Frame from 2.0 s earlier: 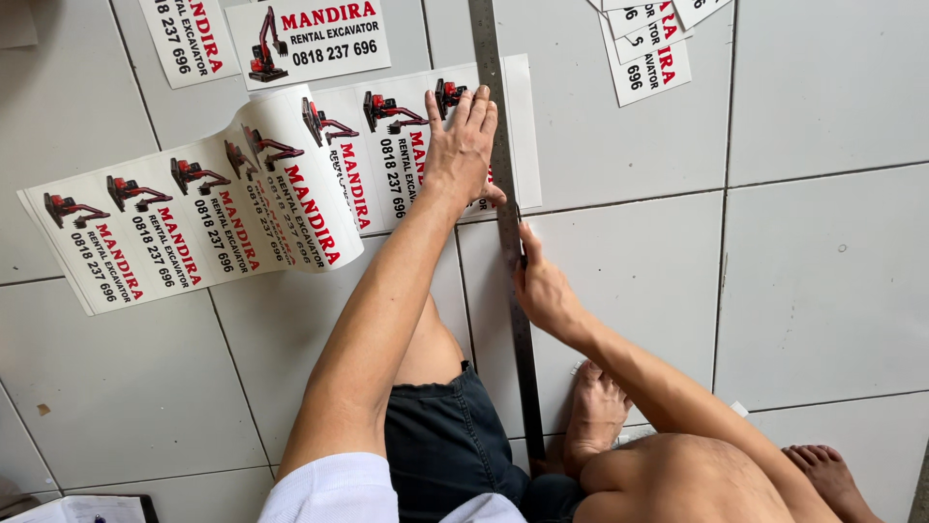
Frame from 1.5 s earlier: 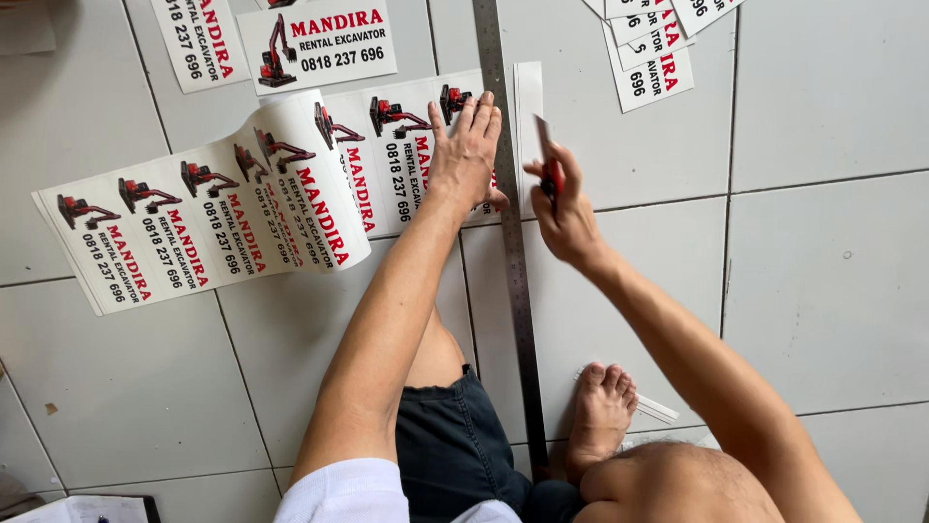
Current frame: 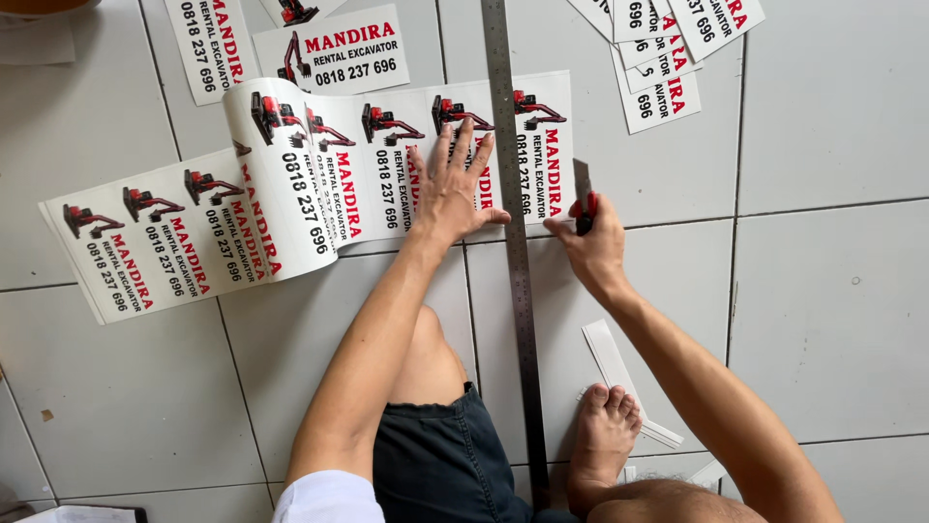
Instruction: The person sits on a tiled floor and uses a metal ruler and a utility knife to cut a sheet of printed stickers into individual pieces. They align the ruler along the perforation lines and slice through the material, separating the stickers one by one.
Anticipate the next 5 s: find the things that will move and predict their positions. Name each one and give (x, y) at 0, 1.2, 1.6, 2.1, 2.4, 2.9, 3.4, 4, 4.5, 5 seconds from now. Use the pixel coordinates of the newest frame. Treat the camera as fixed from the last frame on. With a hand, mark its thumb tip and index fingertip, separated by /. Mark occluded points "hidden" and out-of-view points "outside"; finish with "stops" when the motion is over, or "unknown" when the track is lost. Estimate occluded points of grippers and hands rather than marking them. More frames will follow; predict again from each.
red utility knife: (585, 206) (608, 186) (607, 185) (606, 184) (606, 184) (606, 185) (598, 186) (598, 187) (598, 188) (621, 184)
left hand: (511, 217)/(492, 135) (512, 199)/(497, 142) (513, 201)/(496, 143) (512, 200)/(496, 142) (513, 199)/(496, 142) (514, 198)/(497, 142) (512, 196)/(497, 142) (512, 196)/(497, 141) (513, 197)/(499, 137) (515, 215)/(508, 138)
right hand: (545, 221)/(574, 215) (563, 198)/(590, 190) (565, 195)/(590, 189) (565, 194)/(591, 190) (567, 193)/(592, 188) (567, 193)/(590, 189) (551, 209)/(591, 194) (551, 211)/(591, 195) (551, 211)/(591, 195) (592, 190)/(605, 182)

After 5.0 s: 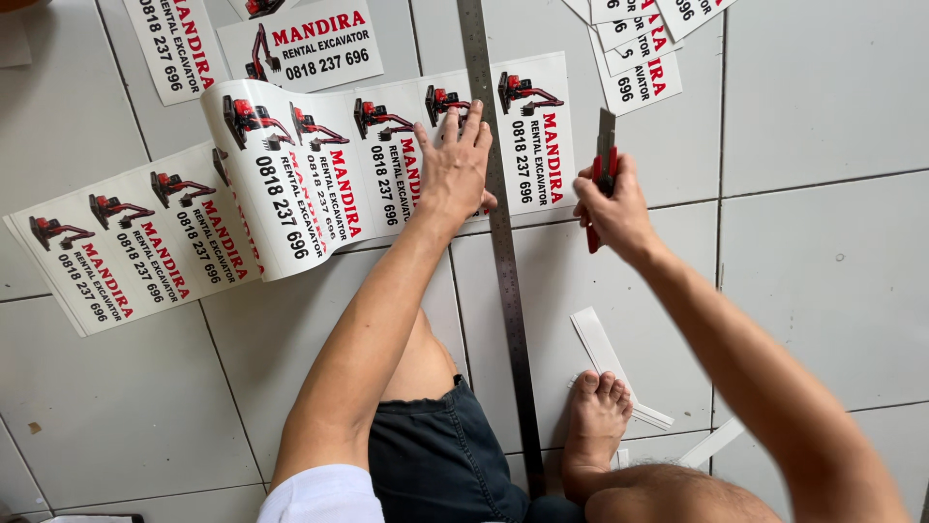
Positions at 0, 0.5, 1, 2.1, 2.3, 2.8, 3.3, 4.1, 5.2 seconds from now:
long printed sticker sheet: (298, 182) (290, 188) (290, 187) (281, 187) (276, 189) (271, 193) (266, 193) (270, 189) (290, 193)
red utility knife: (602, 171) (556, 91) (503, 102) (509, 241) (513, 263) (571, 230) (585, 195) (625, 205) (571, 159)
single excavator sticker: hidden hidden hidden (535, 134) (535, 134) (535, 134) (564, 163) (687, 245) (687, 245)
right hand: (574, 179)/(587, 169) (549, 112)/(550, 64) (498, 124)/(503, 71) (508, 253)/(511, 211) (510, 270)/(513, 229) (549, 243)/(580, 204) (570, 207)/(589, 168) (600, 218)/(611, 190) (530, 184)/(560, 168)

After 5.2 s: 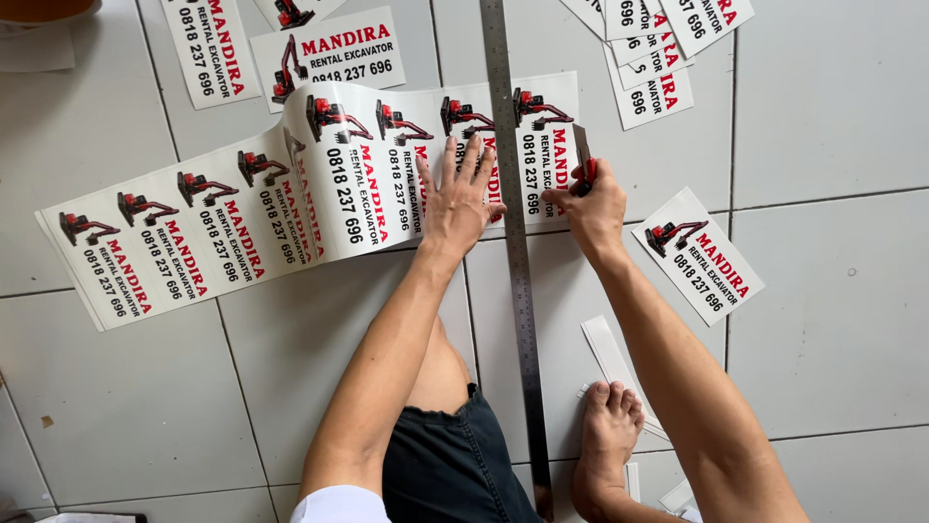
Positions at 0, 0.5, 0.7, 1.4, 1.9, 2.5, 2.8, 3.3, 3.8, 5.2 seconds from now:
red utility knife: (585, 170) (593, 168) (594, 168) (598, 168) (598, 166) (597, 166) (594, 164) (592, 165) (592, 208) (552, 293)
left hand: (508, 206)/(493, 149) (512, 205)/(496, 149) (512, 206)/(496, 150) (517, 207)/(504, 149) (524, 216)/(508, 157) stops
right hand: (544, 193)/(574, 178) (548, 188)/(579, 175) (550, 186)/(580, 173) (552, 190)/(583, 176) (553, 189)/(582, 173) (554, 186)/(582, 170) (554, 186)/(579, 171) (553, 186)/(577, 171) (551, 217)/(577, 221) (513, 299)/(538, 301)

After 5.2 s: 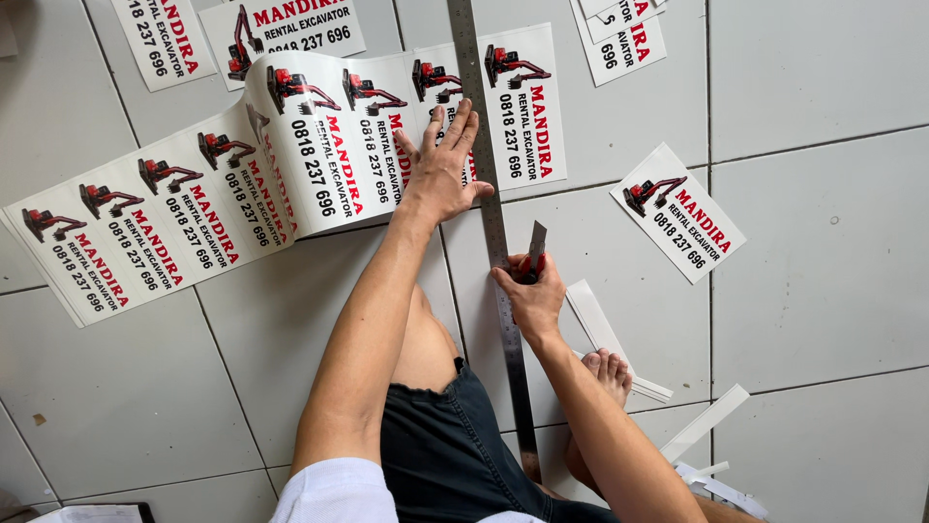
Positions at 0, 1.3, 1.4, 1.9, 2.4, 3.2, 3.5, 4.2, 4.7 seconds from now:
long printed sticker sheet: (286, 170) (288, 170) (288, 170) (288, 169) (287, 170) (289, 171) (290, 173) (286, 175) (262, 181)
red utility knife: (533, 261) (536, 261) (536, 261) (535, 261) (535, 260) (548, 127) (502, 82) (482, 91) (498, 200)
left hand: (495, 190)/(477, 116) (496, 189)/(477, 118) (495, 190)/(477, 117) (495, 188)/(478, 115) (495, 189)/(478, 115) (489, 208)/(480, 115) (488, 209)/(480, 117) (494, 215)/(476, 136) (484, 208)/(477, 120)
right hand: (494, 270)/(519, 270) (494, 268)/(519, 270) (495, 268)/(520, 269) (493, 267)/(517, 268) (492, 267)/(515, 265) (532, 141)/(551, 110) (499, 104)/(506, 51) (479, 117)/(479, 70) (498, 223)/(499, 180)

